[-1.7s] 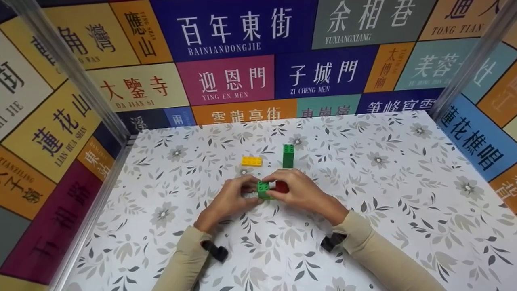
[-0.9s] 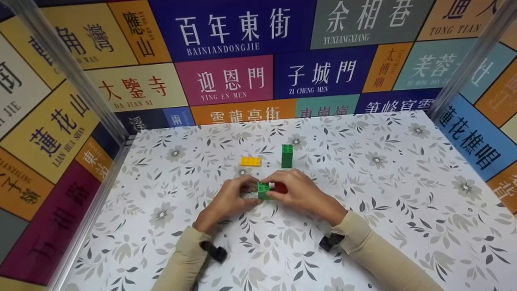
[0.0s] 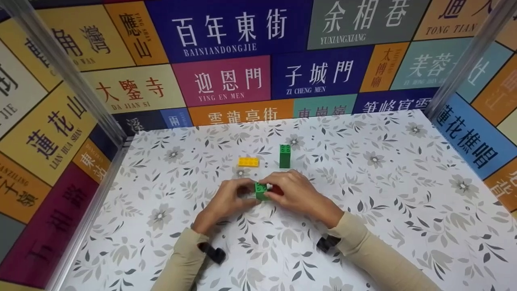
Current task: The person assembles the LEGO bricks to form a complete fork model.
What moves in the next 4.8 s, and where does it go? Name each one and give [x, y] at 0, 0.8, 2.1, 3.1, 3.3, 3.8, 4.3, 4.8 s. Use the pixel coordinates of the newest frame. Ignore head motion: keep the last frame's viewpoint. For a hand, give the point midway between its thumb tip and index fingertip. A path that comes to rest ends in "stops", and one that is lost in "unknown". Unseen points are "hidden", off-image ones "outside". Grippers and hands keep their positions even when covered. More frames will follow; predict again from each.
left hand: [265, 192] [265, 191] [264, 193] [264, 191] [255, 177] [249, 156] [250, 158] [254, 163]
right hand: [266, 186] [266, 186] [277, 179] [300, 189] stops

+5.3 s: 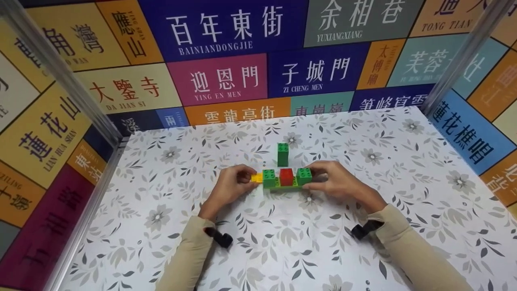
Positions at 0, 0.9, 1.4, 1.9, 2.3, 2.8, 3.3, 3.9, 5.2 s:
flat yellow LEGO plate: [260, 178] [280, 190] stops
left hand: [262, 175] [274, 180] [267, 178] [265, 183] [265, 185] stops
right hand: [308, 178] [308, 175] [304, 175] [302, 177] [302, 178] [301, 179] [300, 179] [300, 183] [302, 162]

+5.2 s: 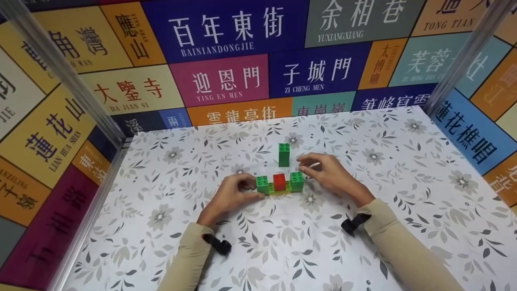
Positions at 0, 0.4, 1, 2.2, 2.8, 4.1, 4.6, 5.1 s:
green and red LEGO prongs on lime plate: [279, 184] [279, 184] [279, 184] [270, 157] [281, 152] [280, 157] stops
flat yellow LEGO plate: [280, 192] [280, 192] [280, 192] [270, 166] [280, 163] [279, 167] stops
tall green LEGO column: [284, 155] [284, 155] [285, 155] [281, 172] stops
left hand: [266, 187] [267, 187] [266, 186] [257, 158] [266, 153] [266, 157] stops
right hand: [304, 162] [294, 149] [293, 149] [289, 166] [296, 159] stops

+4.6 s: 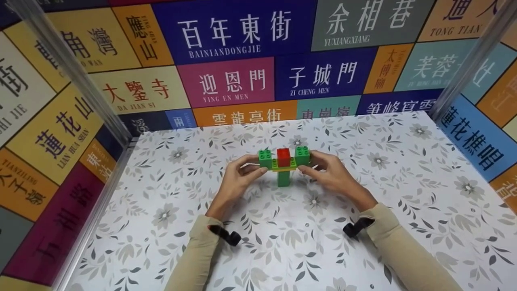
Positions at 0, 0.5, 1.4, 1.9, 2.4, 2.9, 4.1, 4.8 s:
tall green LEGO column: [284, 176] [284, 176] [284, 176] [284, 176] [284, 176] [284, 177] [284, 184] [285, 187]

